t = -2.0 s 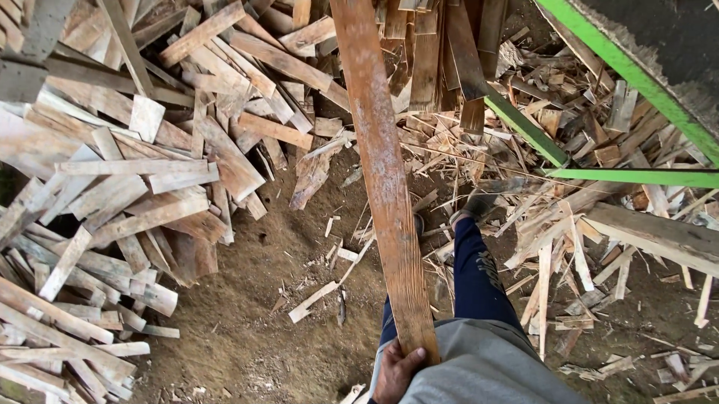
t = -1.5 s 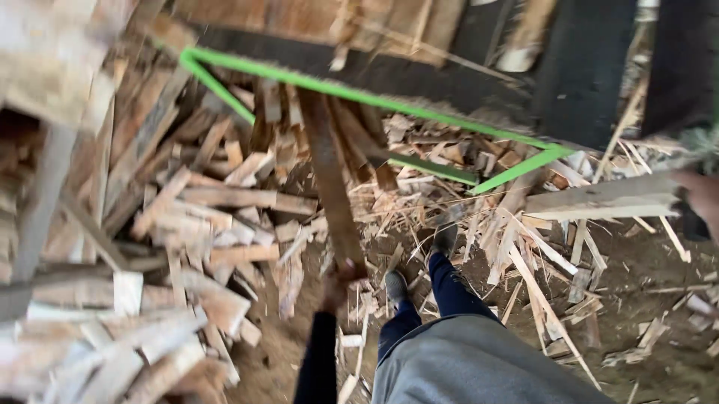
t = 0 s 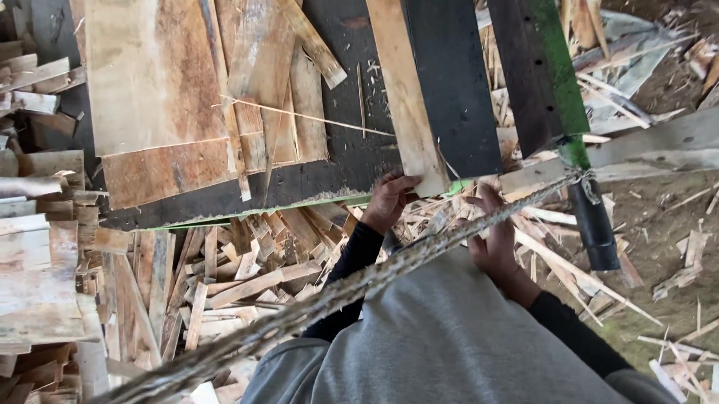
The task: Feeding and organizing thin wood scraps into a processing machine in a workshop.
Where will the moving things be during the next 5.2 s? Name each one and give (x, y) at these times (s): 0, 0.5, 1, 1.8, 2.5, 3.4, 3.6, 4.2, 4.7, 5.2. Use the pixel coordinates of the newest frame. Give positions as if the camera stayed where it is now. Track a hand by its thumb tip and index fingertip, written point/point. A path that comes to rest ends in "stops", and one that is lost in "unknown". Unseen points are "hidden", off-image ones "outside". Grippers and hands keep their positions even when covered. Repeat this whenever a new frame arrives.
long tan veneer strip: (399, 79) (407, 110) (391, 15) (312, 163) (291, 166) (296, 112) (283, 115) (260, 61) (326, 139) (337, 164)
green cutter blade lever with black handle: (539, 73) (539, 73) (539, 73) (539, 73) (539, 73) (533, 101) (506, 104) (525, 9) (499, 36) (499, 36)
left hand: (414, 176)/(419, 173) (399, 119)/(401, 106) (388, 54)/(384, 47) (208, 305)/(215, 296) (280, 167)/(269, 158) (288, 114)/(285, 109) (282, 114)/(276, 107) (256, 59)/(253, 57) (294, 194)/(299, 192) (238, 243)/(241, 244)
right hand: (462, 219)/(484, 185) (453, 207)/(452, 185) (448, 237)/(454, 223) (356, 121)/(348, 131) (366, 173)/(361, 170) (546, 216)/(566, 200) (515, 219)/(531, 211) (549, 175)/(579, 171) (439, 172)/(463, 144) (406, 82)/(398, 87)

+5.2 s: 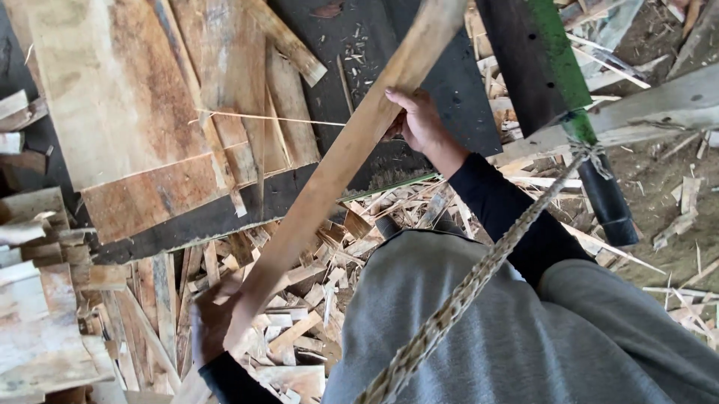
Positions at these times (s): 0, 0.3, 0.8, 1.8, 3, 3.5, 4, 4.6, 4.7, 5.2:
long tan veneer strip: (331, 180) (311, 178) (295, 197) (306, 132) (300, 165) (330, 238) (343, 252) hidden hidden hidden
green cutter blade lever with black handle: (534, 62) (534, 62) (534, 62) (617, 94) (473, 17) stops
wide veneer sheet with forked end: (230, 62) (230, 62) (230, 62) (230, 62) (230, 62) (230, 62) (230, 62) (230, 62) (207, 81) (268, 102)
short tapered veneer offcut: (286, 43) (286, 43) (286, 43) (286, 43) (286, 43) (286, 43) (286, 43) (286, 43) (286, 43) (281, 80)
long thin wood splinter: (281, 119) (281, 119) (281, 119) (281, 119) (281, 119) (281, 119) (281, 119) (281, 119) (281, 119) (319, 154)
left hand: (242, 277)/(246, 277) (285, 250)/(288, 235) (266, 220)/(264, 214) (311, 134)/(302, 126) (336, 164)/(336, 159) (413, 242)/(420, 231) (388, 258)/(397, 253) (252, 175)/(222, 169) (245, 164)/(234, 165) (349, 257)/(349, 253)
right hand: (392, 85)/(382, 89) (363, 119)/(352, 122) (452, 131)/(456, 124) (619, 165)/(603, 162) (581, 169)/(595, 141) (547, 207)/(561, 181) (509, 264)/(517, 250) (443, 257)/(441, 237) (456, 244)/(458, 228) (347, 130)/(350, 101)

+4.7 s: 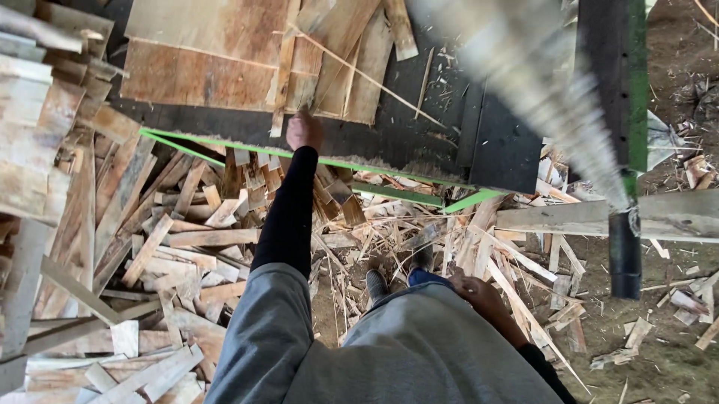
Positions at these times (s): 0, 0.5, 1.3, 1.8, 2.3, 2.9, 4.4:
wide veneer sheet with forked end: (331, 34) (378, 74) (387, 75) (379, 107) (387, 73) (425, 66) (446, 75)
short tapered veneer offcut: (399, 27) (406, 81) hidden hidden hidden hidden hidden
long thin wood splinter: (368, 79) (426, 121) (427, 125) hidden hidden hidden hidden
narrow orange-brown veneer strip: (285, 65) (285, 65) (285, 65) (285, 65) (285, 65) (285, 65) (387, 92)
left hand: (315, 118)/(304, 113) (360, 244)/(361, 242) (378, 232)/(374, 220) (381, 233)/(373, 218) (393, 225)/(392, 214) (330, 150)/(309, 134) (354, 36)/(366, 34)
right hand: (454, 289)/(461, 278) (426, 134)/(442, 113) (580, 49)/(570, 25) (414, 182)/(407, 166) (508, 129)/(494, 141) (442, 153)/(446, 138) (486, 235)/(483, 231)

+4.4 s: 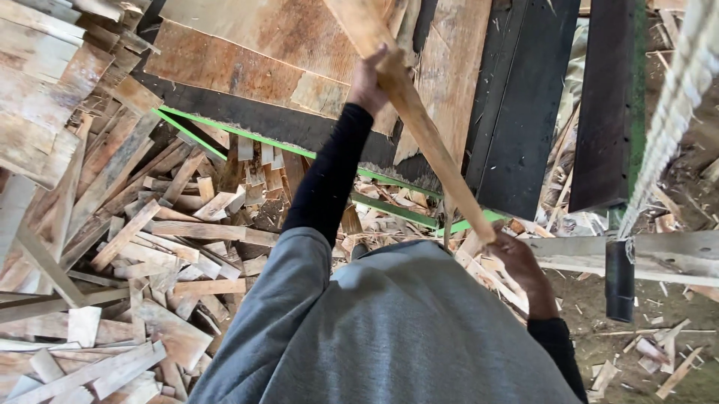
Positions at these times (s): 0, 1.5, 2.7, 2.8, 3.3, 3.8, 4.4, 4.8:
green cutter blade lever with black handle: (612, 107) (619, 171) (630, 151) (620, 152) (619, 150) (624, 162) stops
narrow orange-brown veneer strip: (404, 101) (450, 126) (486, 145) (484, 152) (489, 151) (480, 147) (369, 151) (407, 115)
left hand: (381, 46)/(390, 45) (452, 121)/(454, 123) (426, 172)/(438, 189) (433, 203)/(431, 207) (453, 221)/(453, 217) (434, 214)/(441, 180) (253, 155)/(305, 134) (427, 158)/(428, 151)
right hand: (488, 246)/(484, 242) (578, 264)/(604, 251) (589, 251)/(599, 257) (584, 250)/(594, 256) (577, 258)/(591, 261) (550, 262)/(567, 252) (471, 154)/(478, 150) (450, 172)/(452, 170)

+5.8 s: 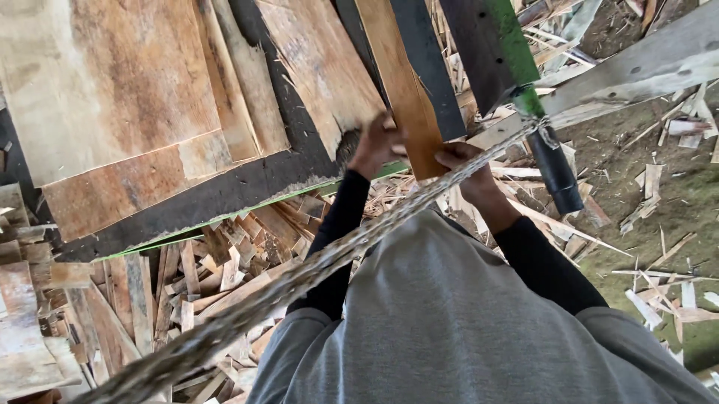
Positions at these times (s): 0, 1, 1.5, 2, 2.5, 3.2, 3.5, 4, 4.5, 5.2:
green cutter blade lever with black handle: (490, 50) (499, 38) (504, 42) (497, 55) (479, 75) (488, 84) stops
narrow orange-brown veneer strip: (402, 81) (437, 56) (439, 54) (441, 60) (415, 89) (404, 130) (400, 131) (396, 132) (304, 133) (287, 100)
small veneer sliver: hidden hidden hidden hidden hidden hidden (428, 179) (457, 179) (477, 179) hidden
left hand: (406, 128)/(395, 111) (440, 88)/(420, 58) (440, 81)/(422, 49) (435, 76)/(419, 44) (419, 127)/(406, 106) (409, 153)/(409, 145) (405, 168)/(405, 160) (398, 176)/(396, 168) (325, 186)/(327, 183) (325, 173)/(322, 163)
right hand: (438, 158)/(436, 153) (519, 161)/(533, 148) (523, 159)/(540, 142) (512, 165)/(529, 149) (495, 173)/(514, 154) (476, 167)/(460, 164) (425, 162)/(422, 159) (433, 141)/(432, 142) (484, 179)/(485, 179) (420, 172)/(424, 164)

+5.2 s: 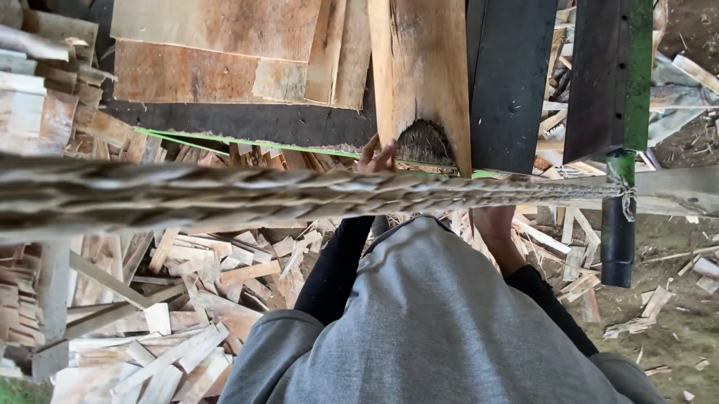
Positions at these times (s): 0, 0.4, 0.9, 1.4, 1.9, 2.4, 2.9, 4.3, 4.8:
green cutter blade lever with black handle: (609, 76) (609, 76) (609, 76) (609, 76) (702, 113) (662, 89) (700, 74) (535, 129) hidden
narrow orange-brown veneer strip: (388, 67) (383, 71) (323, 209) (469, 104) (522, 99) (537, 85) (537, 85) (378, 168) hidden
left hand: (387, 150)/(386, 141) (346, 164)/(373, 156) (229, 233)/(268, 236) (432, 184)/(438, 174) (507, 149)/(495, 110) (521, 126)/(515, 93) (519, 113)/(514, 83) (397, 220)/(390, 202) (252, 302)/(259, 293)
right hand: (470, 192)/(478, 187) (443, 178)/(454, 166) (437, 134)/(440, 129) (464, 148)/(473, 139) (628, 221)/(608, 209) (572, 219)/(599, 198) (603, 212)/(632, 188) (588, 182)/(609, 160) unknown

